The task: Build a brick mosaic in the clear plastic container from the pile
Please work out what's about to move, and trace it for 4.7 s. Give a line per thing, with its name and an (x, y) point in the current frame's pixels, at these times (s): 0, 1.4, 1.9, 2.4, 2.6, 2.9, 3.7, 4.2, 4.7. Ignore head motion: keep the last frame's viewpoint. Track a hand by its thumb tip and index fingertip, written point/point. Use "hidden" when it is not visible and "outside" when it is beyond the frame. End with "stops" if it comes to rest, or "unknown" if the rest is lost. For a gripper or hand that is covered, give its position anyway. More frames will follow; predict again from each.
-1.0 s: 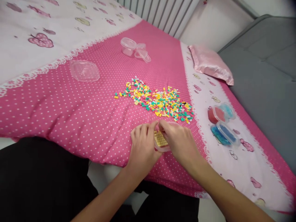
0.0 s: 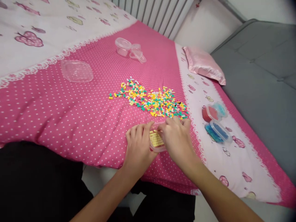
clear plastic container with yellow bricks: (159, 139) (163, 136) (165, 138) stops
left hand: (159, 144)/(153, 125) (163, 152)/(157, 127) (166, 155)/(158, 131) (165, 152)/(160, 130) (160, 148)/(161, 130) (159, 148)/(158, 134) (158, 147)/(160, 133) (157, 146)/(159, 134) (154, 144)/(161, 133)
right hand: (162, 128)/(161, 133) (169, 113)/(166, 122) (167, 130)/(165, 136) (165, 131)/(159, 135) (164, 133)/(158, 135) (165, 130)/(160, 135) (164, 131)/(162, 138) (164, 132)/(163, 139) (165, 133)/(161, 137)

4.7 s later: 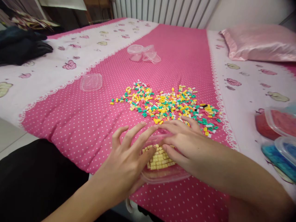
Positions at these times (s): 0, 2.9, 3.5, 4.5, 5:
left hand: (148, 163)/(158, 149) (145, 166)/(157, 148) (147, 165)/(155, 148) (153, 172)/(159, 171) (154, 163)/(155, 166)
right hand: (165, 151)/(161, 154) (168, 151)/(165, 156) (172, 142)/(163, 145) (180, 149)/(169, 162) (175, 145)/(160, 147)

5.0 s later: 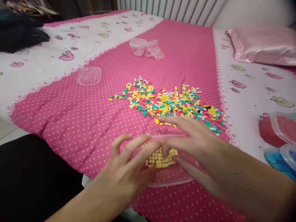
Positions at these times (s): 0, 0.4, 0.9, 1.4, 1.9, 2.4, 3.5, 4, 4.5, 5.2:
clear plastic container with yellow bricks: (164, 161) (157, 155) (152, 154) (151, 156) (157, 153) (155, 153) (157, 153) (158, 152) (162, 154) (162, 154)
left hand: (153, 167)/(154, 170) (148, 163)/(151, 160) (144, 159)/(150, 154) (143, 156)/(145, 157) (143, 158)/(146, 157) (146, 160)/(152, 153) (144, 157)/(148, 156) (144, 159)/(147, 158) (147, 161)/(147, 157) (149, 158)/(149, 157)
right hand: (177, 149)/(161, 151) (160, 155)/(148, 143) (142, 151)/(145, 152) (140, 151)/(140, 149) (154, 147)/(151, 150) (151, 152)/(150, 154) (163, 147)/(158, 154) (162, 149)/(159, 152) (175, 152)/(161, 146) (170, 152)/(162, 148)

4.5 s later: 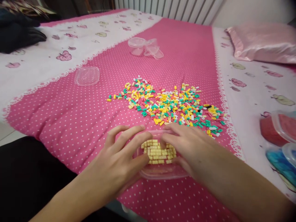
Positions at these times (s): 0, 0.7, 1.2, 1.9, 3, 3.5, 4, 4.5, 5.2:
right hand: (175, 153)/(161, 146) (170, 153)/(162, 149) (189, 144)/(180, 150) (183, 143)/(171, 145) (184, 144)/(167, 143) (183, 144)/(177, 149) (180, 142)/(175, 148) (183, 146)/(180, 153) (184, 144)/(178, 149)

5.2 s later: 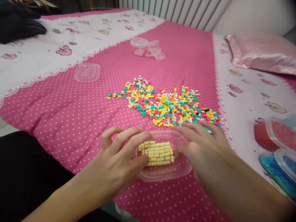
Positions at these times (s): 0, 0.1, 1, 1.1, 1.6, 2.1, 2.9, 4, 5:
clear plastic container with yellow bricks: (161, 156) (161, 156) (161, 156) (161, 155) (157, 154) (158, 157) (158, 157) (155, 160) (166, 143)
left hand: (141, 159)/(145, 161) (141, 159)/(146, 161) (143, 162)/(148, 157) (144, 167)/(151, 149) (144, 164)/(145, 131) (140, 163)/(148, 133) (142, 166)/(147, 136) (147, 170)/(151, 143) (165, 157)/(165, 127)
right hand: (182, 146)/(176, 150) (181, 146)/(177, 153) (181, 144)/(170, 146) (184, 144)/(170, 145) (180, 108)/(173, 108) (157, 115)/(159, 106) (159, 111)/(161, 101) (167, 146)/(162, 149) (175, 128)/(171, 137)

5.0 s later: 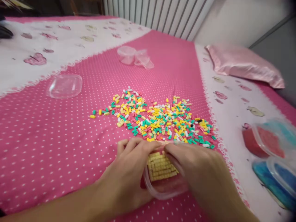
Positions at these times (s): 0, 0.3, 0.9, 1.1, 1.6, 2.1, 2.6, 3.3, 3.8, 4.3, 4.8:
clear plastic container with yellow bricks: (166, 171) (167, 173) (166, 174) (166, 174) (167, 173) (167, 173) (167, 181) (168, 181) (169, 182) (171, 184) (170, 187)
small pale yellow brick: hidden (158, 154) (162, 156) (162, 156) (162, 155) (161, 155) (163, 162) (163, 162) (163, 162) hidden hidden
small pale yellow brick: hidden hidden hidden hidden hidden hidden hidden (180, 135) (188, 140) (171, 170) (173, 166)
left hand: (165, 188)/(163, 151) (165, 184)/(165, 149) (165, 185)/(165, 153) (167, 188)/(165, 154) (167, 187)/(165, 152) (165, 184)/(164, 151) (159, 192)/(160, 160) (159, 195)/(161, 161) (159, 196)/(162, 161) (162, 204)/(163, 164) (165, 205)/(167, 164)
right hand: (174, 152)/(170, 163) (171, 152)/(168, 162) (170, 157)/(169, 166) (172, 158)/(168, 161) (178, 156)/(168, 161) (178, 159)/(168, 160) (194, 127)/(186, 125) (184, 135)/(181, 136) (191, 141)/(193, 144) (185, 170)/(172, 171) (181, 173)/(176, 170)

